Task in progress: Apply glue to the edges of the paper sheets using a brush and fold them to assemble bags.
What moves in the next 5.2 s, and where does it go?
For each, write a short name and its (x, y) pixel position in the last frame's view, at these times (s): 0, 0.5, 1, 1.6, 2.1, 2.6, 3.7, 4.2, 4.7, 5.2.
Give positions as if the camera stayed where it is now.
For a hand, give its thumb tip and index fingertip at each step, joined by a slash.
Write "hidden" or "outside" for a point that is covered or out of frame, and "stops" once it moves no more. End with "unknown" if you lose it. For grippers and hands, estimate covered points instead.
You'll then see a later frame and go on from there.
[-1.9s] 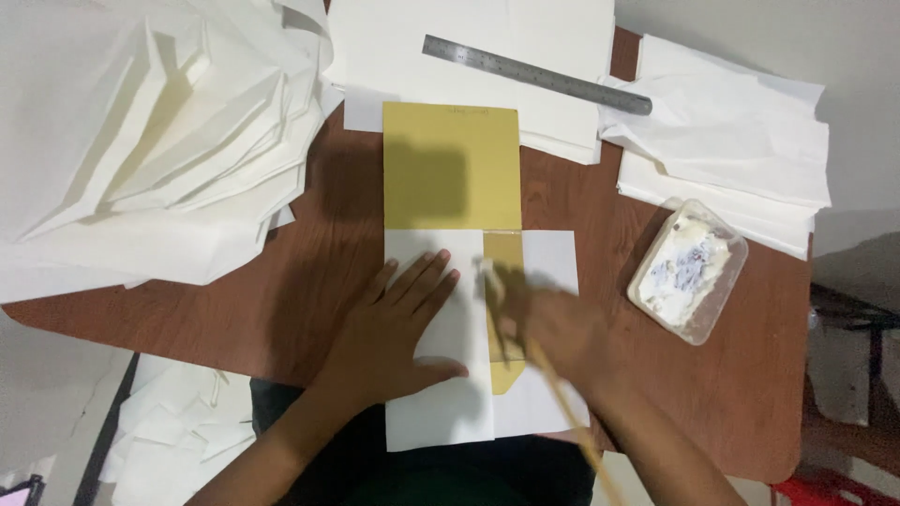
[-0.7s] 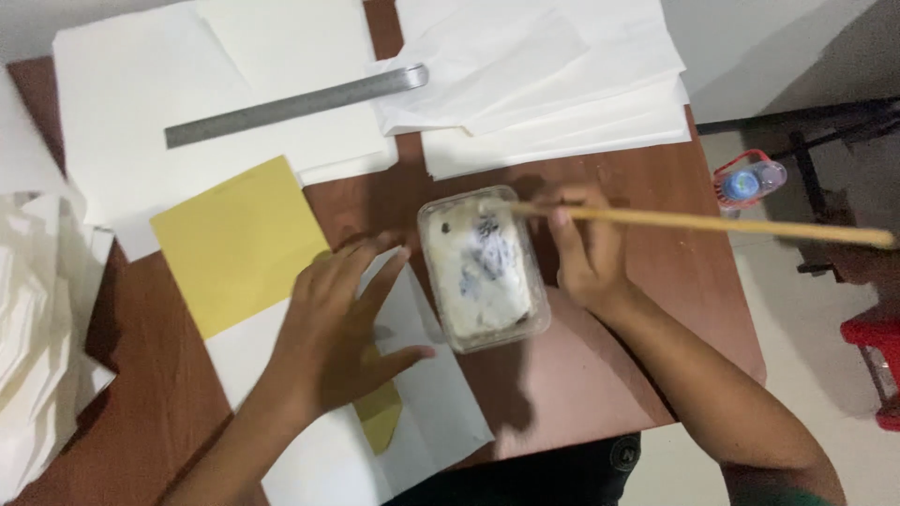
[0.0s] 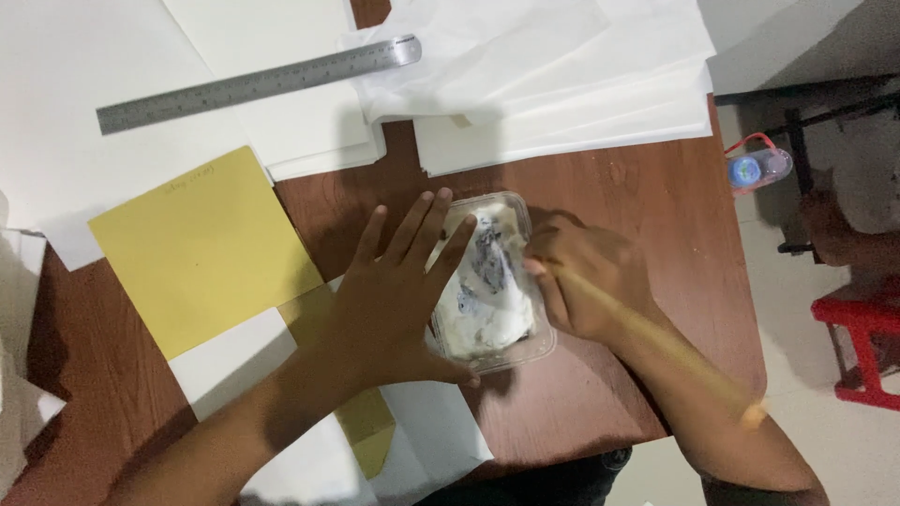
long wooden glue brush: (633, 326) (631, 311) (684, 292) (630, 194) (613, 368) (599, 179) (596, 180) (588, 183) (583, 178) (575, 185)
right hand: (537, 260)/(531, 262) (529, 269)/(533, 266) (540, 275)/(542, 276) (533, 279)/(558, 301) (513, 283)/(531, 292) (534, 284)/(548, 298) (538, 284)/(541, 291) (529, 284)/(533, 294) (540, 285)/(547, 298) (536, 278)/(538, 293)

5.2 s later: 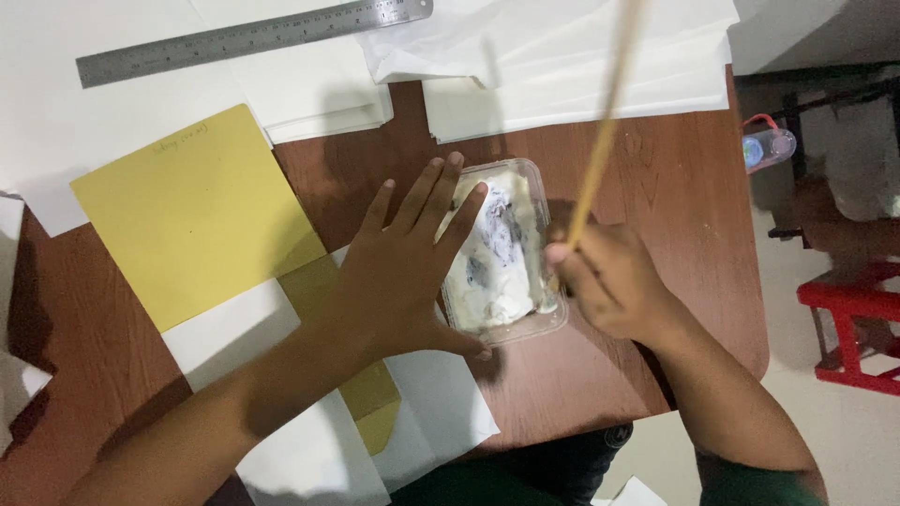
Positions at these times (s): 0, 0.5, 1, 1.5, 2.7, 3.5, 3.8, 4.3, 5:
long wooden glue brush: (599, 152) (674, 173) (667, 171) (628, 142) (353, 209) (374, 339) (332, 454) (397, 407) (396, 369)
left hand: (486, 359)/(481, 189) (487, 361)/(485, 189) (486, 361)/(484, 188) (486, 359)/(493, 193) (286, 422)/(233, 354) (290, 418)/(238, 342) (295, 401)/(238, 337) (312, 408)/(229, 331) (317, 407)/(231, 328)
right hand: (555, 249)/(554, 265) (571, 253)/(560, 266) (570, 248)/(571, 260) (561, 246)/(566, 264) (299, 335)/(309, 344) (251, 315)/(254, 306) (251, 386)/(256, 379) (273, 375)/(295, 371) (269, 323)/(271, 311)

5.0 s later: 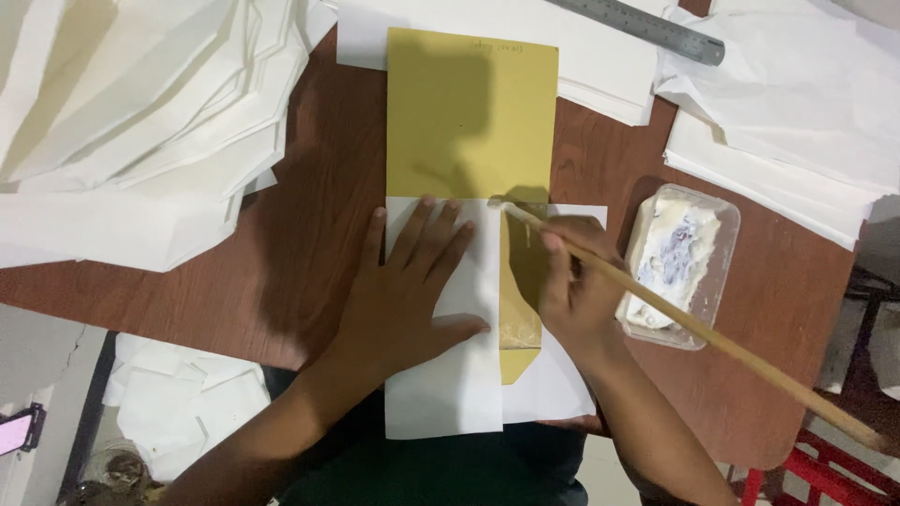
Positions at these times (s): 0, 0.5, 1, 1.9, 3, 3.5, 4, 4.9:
long wooden glue brush: (689, 322) (649, 320) (620, 367) (689, 282) (651, 247) (620, 206) (658, 341) (675, 368)
left hand: (484, 326)/(472, 225) (486, 326)/(467, 225) (487, 328)/(468, 216) (495, 344)/(470, 216) (464, 275)/(474, 215) (467, 283)/(476, 219) (486, 368)/(469, 224) (485, 369)/(468, 230)
right hand: (555, 238)/(548, 229) (541, 238)/(533, 234) (532, 267)/(523, 275) (557, 277)/(549, 285) (541, 299)/(551, 328) (538, 283)/(538, 305) (526, 333)/(525, 337) (548, 352)/(531, 354)

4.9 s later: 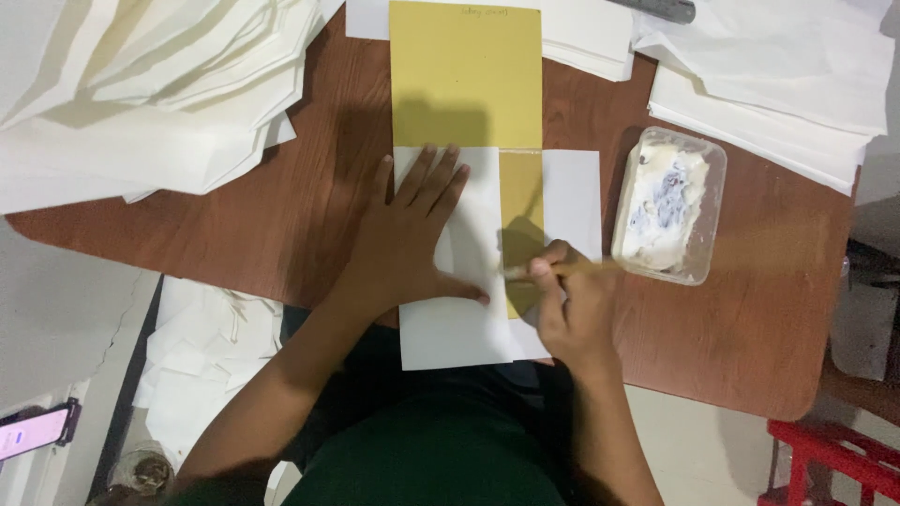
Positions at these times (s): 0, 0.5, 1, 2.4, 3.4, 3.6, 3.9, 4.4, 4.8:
long wooden glue brush: (661, 263) (646, 317) (651, 286) (635, 402) (641, 345) (653, 392) (675, 269) (649, 272) (837, 377)
left hand: (489, 302)/(464, 166) (483, 302)/(468, 202) (476, 282)/(473, 208) (477, 284)/(472, 209) (476, 282)/(471, 206) (476, 284)/(471, 208) (475, 285)/(468, 210) (479, 289)/(477, 212) (475, 295)/(470, 221)
right hand: (541, 260)/(528, 275) (536, 264)/(525, 270) (539, 274)/(518, 277) (529, 313)/(529, 318) (528, 296)/(527, 310) (537, 305)/(533, 309) (544, 288)/(546, 311) (527, 279)/(530, 307) (720, 295)/(695, 297)

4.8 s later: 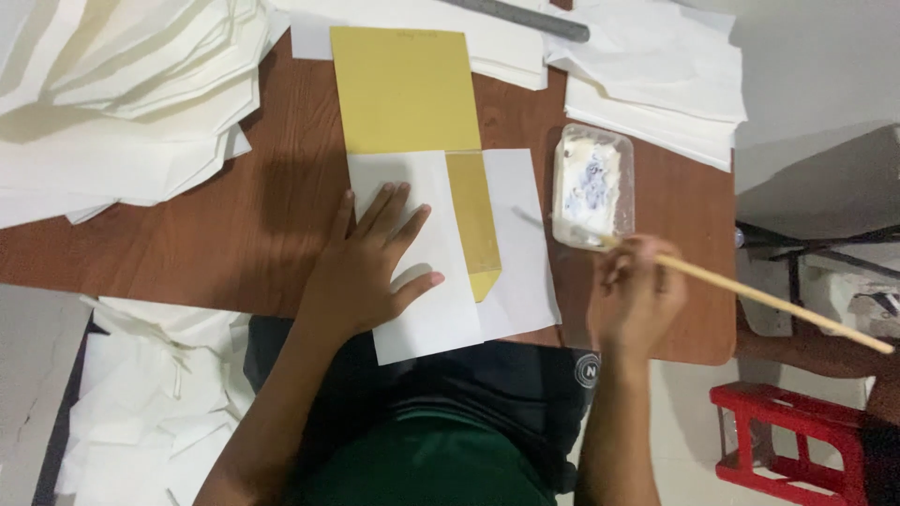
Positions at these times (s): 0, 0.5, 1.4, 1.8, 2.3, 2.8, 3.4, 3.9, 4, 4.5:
long wooden glue brush: (738, 290) (802, 212) (769, 158) (698, 193) (714, 192) (703, 203) (700, 193) (705, 171) (705, 171) (699, 107)
clear plastic tub of glue: (593, 188) (593, 188) (580, 208) (572, 205) (576, 204) stops
left hand: (441, 277)/(428, 210) (444, 291)/(433, 223) (555, 233)/(595, 127) (557, 229)/(587, 132) (555, 224)/(588, 128) (555, 225)/(588, 130) (552, 226)/(596, 125) stops
right hand: (644, 243)/(626, 249) (741, 181)/(715, 183) (657, 150)/(639, 161) (611, 163)/(602, 172) (608, 172)/(608, 176) (604, 177)/(591, 167) (601, 175)/(591, 172) (604, 174)/(594, 179) (605, 174)/(593, 181) (621, 160)/(608, 174)

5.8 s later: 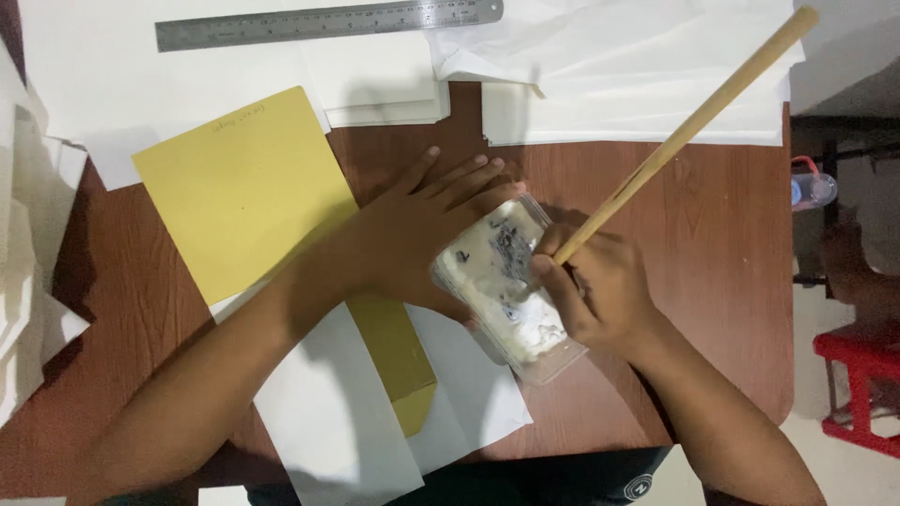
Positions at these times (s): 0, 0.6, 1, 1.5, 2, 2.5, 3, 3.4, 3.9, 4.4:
long wooden glue brush: (669, 148) (691, 281) (606, 392) outside outside (574, 486) outside outside outside outside
left hand: (476, 330)/(520, 187) (442, 325)/(446, 233) (319, 461)/(307, 414) (355, 442)/(347, 384) (357, 446)/(324, 374) (357, 443)/(318, 370) (349, 445)/(309, 374) stops
right hand: (538, 251)/(540, 278) (594, 275)/(592, 267) (514, 391)/(502, 383) outside/(423, 505) (396, 486)/(410, 495) (414, 470)/(419, 478) outside/(450, 491) outside outside/(464, 502) outside

